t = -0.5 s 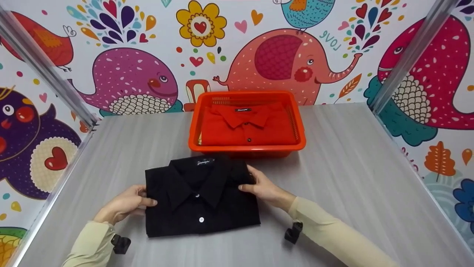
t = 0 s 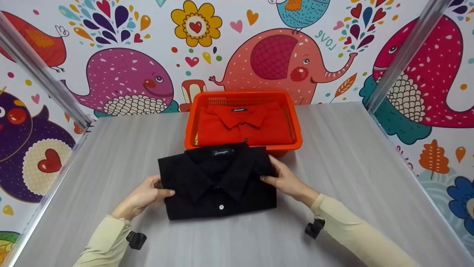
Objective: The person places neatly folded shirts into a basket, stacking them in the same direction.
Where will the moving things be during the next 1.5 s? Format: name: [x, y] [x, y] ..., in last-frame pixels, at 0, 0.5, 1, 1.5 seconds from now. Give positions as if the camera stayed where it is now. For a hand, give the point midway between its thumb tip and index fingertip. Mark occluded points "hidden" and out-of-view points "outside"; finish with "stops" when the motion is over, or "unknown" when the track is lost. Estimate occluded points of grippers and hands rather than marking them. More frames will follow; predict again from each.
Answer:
folded black collared shirt: [218, 184] [233, 167] [242, 149] [246, 119]
left hand: [177, 191] [192, 175] [201, 156] [202, 125]
right hand: [258, 169] [275, 156] [287, 140] [297, 117]

